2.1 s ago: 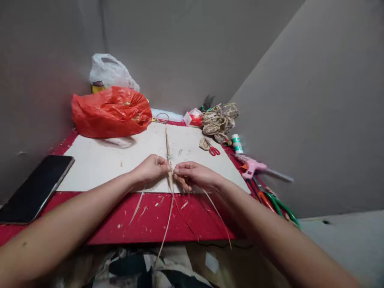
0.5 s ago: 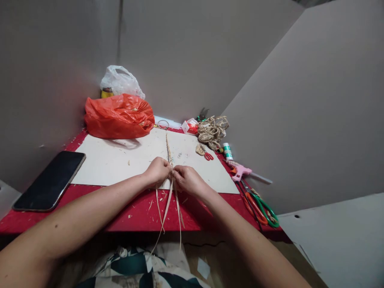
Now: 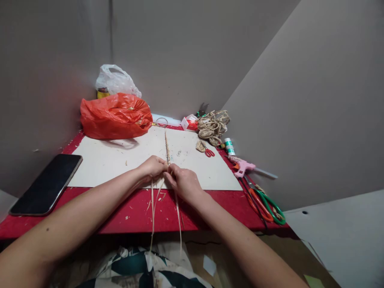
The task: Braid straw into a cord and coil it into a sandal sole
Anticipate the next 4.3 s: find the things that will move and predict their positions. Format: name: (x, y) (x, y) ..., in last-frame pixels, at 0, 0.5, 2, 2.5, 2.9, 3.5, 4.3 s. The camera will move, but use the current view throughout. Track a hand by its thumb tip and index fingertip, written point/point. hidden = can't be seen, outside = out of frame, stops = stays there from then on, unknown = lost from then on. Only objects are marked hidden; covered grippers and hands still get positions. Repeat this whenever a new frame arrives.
left hand: (170, 170)/(169, 173) (174, 163)/(171, 169) (173, 176)/(174, 175) (171, 167)/(170, 175) (172, 163)/(172, 171) (172, 167)/(171, 174) (173, 173)/(170, 177)
right hand: (167, 174)/(166, 173) (170, 163)/(171, 170) (173, 170)/(181, 175) (174, 168)/(174, 173) (174, 168)/(175, 173) (172, 169)/(174, 178) (173, 173)/(174, 180)

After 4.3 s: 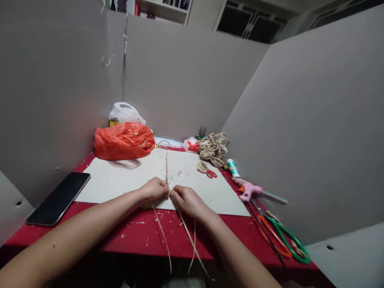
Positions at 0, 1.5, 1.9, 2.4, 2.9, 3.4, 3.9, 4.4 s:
left hand: (171, 192)/(168, 196) (170, 192)/(166, 196) (164, 194)/(165, 199) (171, 200)/(171, 203) (172, 188)/(170, 196) (173, 194)/(166, 197) stops
right hand: (172, 192)/(173, 200) (164, 187)/(171, 198) (165, 191)/(169, 195) (166, 193)/(172, 197) (168, 192)/(171, 196) (170, 194)/(170, 201) (173, 196)/(174, 202) (171, 198)/(170, 206)

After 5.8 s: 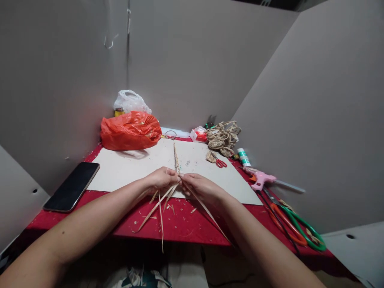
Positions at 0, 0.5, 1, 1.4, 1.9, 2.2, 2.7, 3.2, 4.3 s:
left hand: (185, 181)/(182, 186) (184, 183)/(182, 188) (178, 187)/(175, 192) (184, 177)/(178, 186) (181, 181)/(181, 188) stops
right hand: (177, 176)/(180, 186) (177, 177)/(189, 187) (176, 178)/(186, 186) (181, 181)/(186, 186) (180, 182)/(183, 188) (181, 185)/(182, 193) (187, 185)/(187, 192) (184, 186)/(184, 195) (188, 180)/(186, 188)

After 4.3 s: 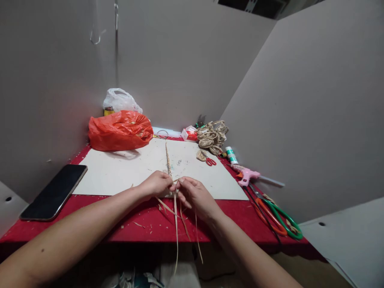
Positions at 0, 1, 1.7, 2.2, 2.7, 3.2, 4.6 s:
left hand: (173, 183)/(171, 189) (176, 182)/(173, 188) (175, 184)/(172, 189) (171, 185)/(168, 190) (167, 188)/(162, 194) (169, 178)/(166, 185) (174, 185)/(169, 190)
right hand: (178, 179)/(176, 188) (192, 181)/(192, 185) (174, 188)/(172, 191) (169, 181)/(180, 187) (168, 182)/(174, 189) (171, 184)/(171, 187) (175, 188)/(174, 195)

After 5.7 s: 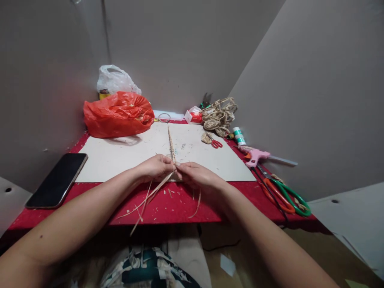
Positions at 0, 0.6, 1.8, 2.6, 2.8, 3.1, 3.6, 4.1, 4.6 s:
left hand: (180, 169)/(178, 176) (171, 181)/(170, 183) (183, 167)/(174, 174) (181, 171)/(172, 175) (180, 170)/(178, 174) (180, 169)/(176, 174) (173, 173)/(170, 180) (176, 190)/(174, 193) (179, 170)/(176, 175)
right hand: (172, 164)/(182, 177) (172, 168)/(181, 176) (179, 172)/(175, 175) (177, 179)/(174, 180) (174, 194)/(176, 199) (184, 164)/(182, 169) (173, 170)/(180, 178) (174, 171)/(177, 179) (175, 170)/(176, 176)

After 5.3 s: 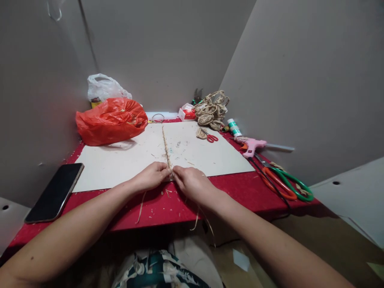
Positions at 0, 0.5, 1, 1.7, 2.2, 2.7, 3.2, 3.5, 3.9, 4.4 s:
left hand: (174, 172)/(169, 178) (173, 173)/(166, 179) (174, 170)/(172, 176) (171, 174)/(171, 182) (164, 186)/(166, 185) (166, 167)/(168, 169) (170, 175)/(169, 183) (173, 174)/(167, 181) (172, 174)/(167, 180) (175, 172)/(169, 178)
right hand: (174, 174)/(174, 179) (173, 178)/(173, 184) (174, 184)/(180, 196) (168, 170)/(179, 180) (166, 172)/(174, 183) (171, 173)/(173, 179) (169, 176)/(173, 186) (174, 177)/(174, 183) (173, 178)/(174, 188) (177, 181)/(180, 191)

